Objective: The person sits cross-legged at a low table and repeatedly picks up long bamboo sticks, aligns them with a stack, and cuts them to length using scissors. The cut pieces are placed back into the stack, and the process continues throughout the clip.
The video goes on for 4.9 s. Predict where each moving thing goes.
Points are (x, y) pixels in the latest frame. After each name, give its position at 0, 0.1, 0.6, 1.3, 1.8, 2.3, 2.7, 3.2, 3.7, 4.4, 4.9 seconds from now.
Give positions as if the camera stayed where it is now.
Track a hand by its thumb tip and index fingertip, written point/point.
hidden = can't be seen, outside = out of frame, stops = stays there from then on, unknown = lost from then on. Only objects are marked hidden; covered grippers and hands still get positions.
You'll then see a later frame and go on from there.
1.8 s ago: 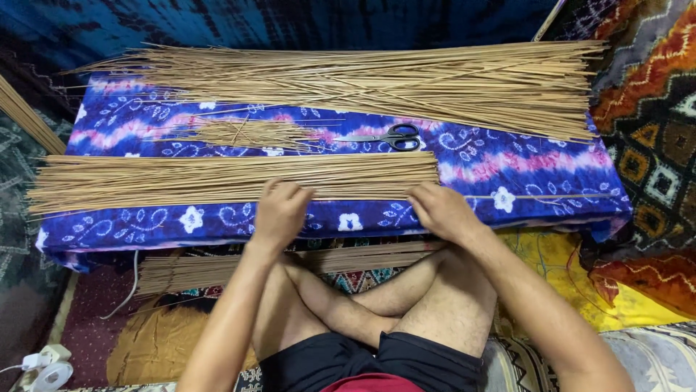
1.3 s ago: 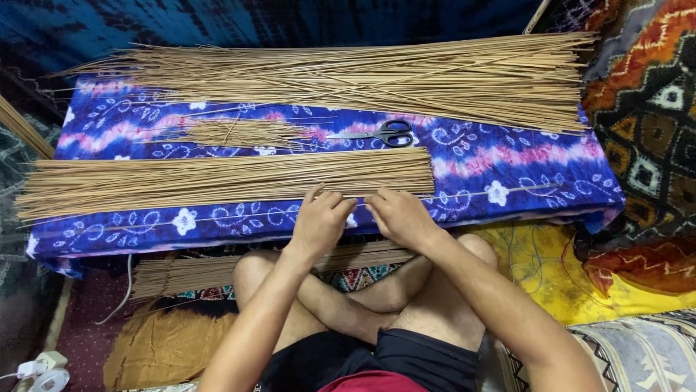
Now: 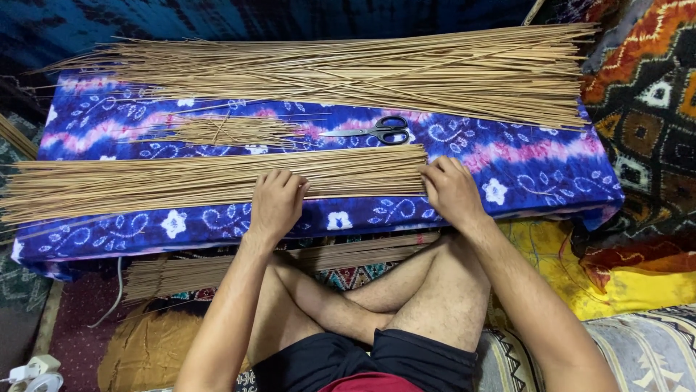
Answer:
long bamboo stick: (212, 197) (212, 192) (217, 186) (217, 191) (215, 199) (216, 199) (214, 198) (211, 195) (217, 204) (238, 216) (308, 198)
left hand: (307, 185)/(304, 184) (308, 181)/(302, 176) (306, 184)/(304, 178) (310, 192)/(306, 185) (312, 198)/(308, 192) (313, 196)/(309, 190) (313, 194)/(309, 188) (304, 187)/(302, 182) (314, 187)/(314, 192) (350, 210)/(346, 212) (323, 201)/(318, 204)
right hand: (423, 178)/(420, 174) (423, 171)/(422, 166) (426, 167)/(425, 163) (429, 173)/(427, 169) (427, 185)/(426, 181) (427, 186)/(427, 182) (427, 184)/(426, 180) (432, 173)/(436, 165) (439, 172)/(448, 160) (373, 208)/(364, 204) (379, 206)/(376, 202)

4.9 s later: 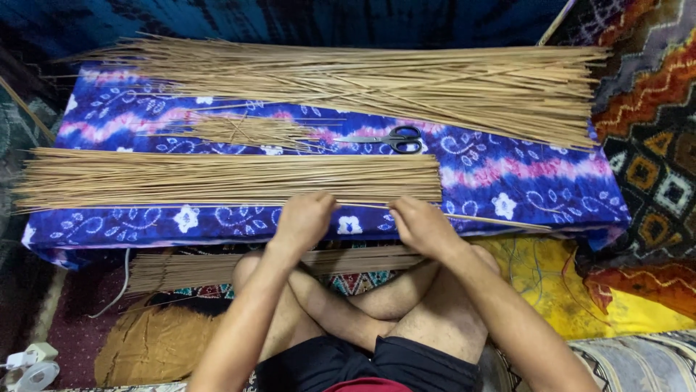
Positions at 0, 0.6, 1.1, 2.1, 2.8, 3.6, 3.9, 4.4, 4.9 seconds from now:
black-handled scissors: (389, 139) (389, 139) (389, 139) (389, 139) (389, 139) (389, 139) (389, 139) (387, 138) (362, 156)
long bamboo stick: (321, 203) (381, 207) (444, 235) (436, 249) (437, 243) (417, 253) (412, 254) (415, 257) (418, 261)
left hand: (335, 206)/(330, 209) (323, 199)/(317, 201) (341, 209)/(335, 209) (350, 208)/(344, 210) (314, 187)/(299, 174) (319, 179)/(321, 171) stops
right hand: (391, 214)/(388, 210) (409, 216)/(405, 213) (393, 222)/(387, 220) (380, 228)/(377, 223) (394, 220)/(382, 218) (380, 231)/(372, 227) (398, 165)/(398, 163) (405, 141)/(406, 132) (362, 177)/(380, 154)

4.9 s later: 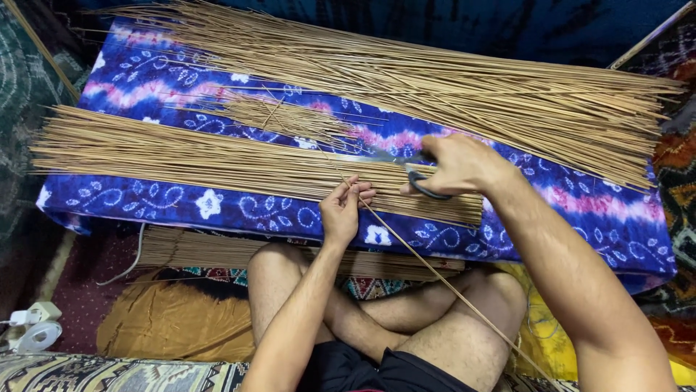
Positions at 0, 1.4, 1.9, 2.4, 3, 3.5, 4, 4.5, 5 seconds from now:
black-handled scissors: (411, 169) (383, 167) (436, 148) stops
long bamboo stick: (449, 286) (453, 293) (454, 293) (452, 286) (498, 261) (527, 255) (424, 218) (339, 205) (282, 204)
left hand: (355, 187)/(358, 175) (357, 190)/(363, 179) (356, 190)/(362, 181) (356, 187)/(361, 180) (277, 163)/(280, 156) (381, 219)/(384, 217) (322, 208)/(326, 208) (341, 204)/(343, 206) (374, 213)/(375, 212)
right hand: (409, 193)/(430, 169) (383, 190)/(402, 169) (450, 156)/(451, 144) (419, 173)/(420, 173) (426, 232)/(422, 244) (395, 221)/(394, 226) (437, 225)/(434, 225) (441, 221)/(436, 216) (421, 220)/(417, 216)

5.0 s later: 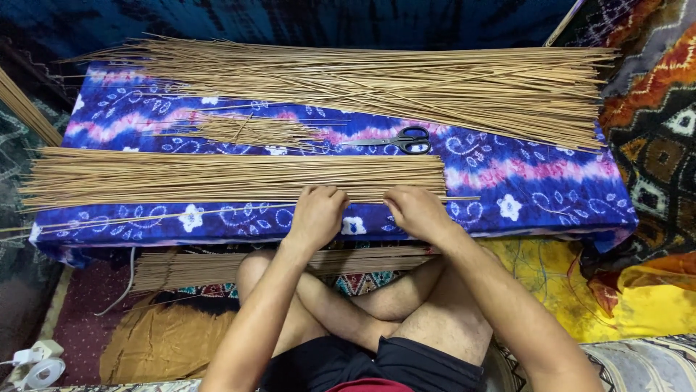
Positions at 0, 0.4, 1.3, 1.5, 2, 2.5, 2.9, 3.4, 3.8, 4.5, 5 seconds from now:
long bamboo stick: (256, 207) (236, 183) (236, 174) hidden hidden hidden hidden hidden hidden hidden hidden
left hand: (344, 204)/(345, 203) (319, 182)/(319, 181) (322, 178)/(318, 173) (325, 176)/(322, 158) (329, 189)/(322, 165) stops
right hand: (387, 204)/(383, 202) (450, 178)/(443, 173) (444, 171)/(444, 164) (446, 171)/(450, 158) (426, 195)/(449, 159) (421, 210)/(452, 172) (415, 214)/(447, 171) (439, 211)/(453, 171) (442, 211)/(452, 194) (443, 217)/(444, 209) (443, 217)/(444, 210)

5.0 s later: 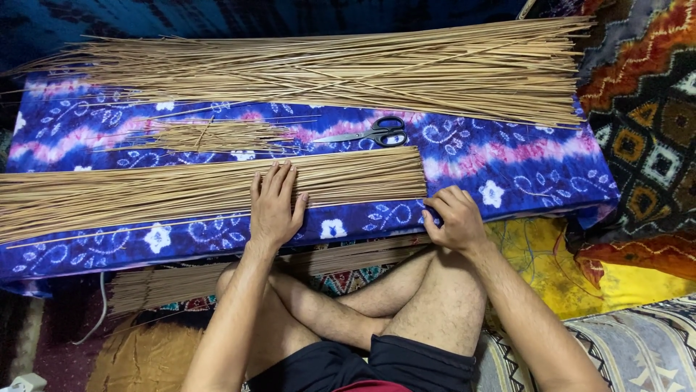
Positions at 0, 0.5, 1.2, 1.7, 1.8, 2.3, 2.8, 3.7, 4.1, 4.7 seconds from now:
long bamboo stick: hidden hidden hidden hidden hidden hidden (312, 82) (387, 142) (401, 164) (338, 204)
left hand: (307, 194)/(296, 168) (307, 194)/(296, 168) (308, 193)/(296, 168) (306, 194)/(295, 168) (306, 193)/(294, 168) (264, 129)/(261, 123) (258, 101)/(257, 102) (302, 179)/(304, 182) (246, 208)/(251, 208) (329, 201)/(334, 207)
right hand: (425, 211)/(425, 203) (425, 213)/(425, 200) (429, 206)/(432, 181) (425, 208)/(427, 182) (427, 203)/(429, 179) (362, 148)/(360, 135) (344, 149)/(341, 137) (347, 165)/(348, 163) (412, 166)/(416, 164) (362, 199)/(363, 197)

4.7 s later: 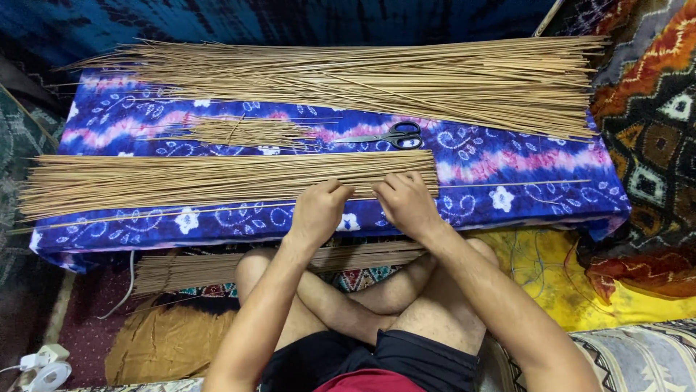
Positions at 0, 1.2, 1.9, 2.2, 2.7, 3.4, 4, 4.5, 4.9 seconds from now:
long bamboo stick: (353, 196) (240, 197) (233, 183) (227, 183) (226, 189) (227, 194) (233, 205) (235, 212) (247, 207)
left hand: (345, 193)/(349, 198) (337, 190)/(342, 194) (324, 169)/(330, 173) (321, 171)/(323, 172) (320, 178)/(322, 178) (326, 174)/(326, 173) (331, 185)/(333, 186) (346, 198)/(346, 201) (358, 203)/(356, 210)
right hand: (376, 193)/(376, 191) (413, 191)/(413, 188) (437, 170)/(435, 166) (429, 168)/(426, 166) (425, 170)/(426, 168) (450, 160)/(458, 151) (446, 168)/(459, 156) (423, 182)/(432, 160) (380, 206)/(381, 208)

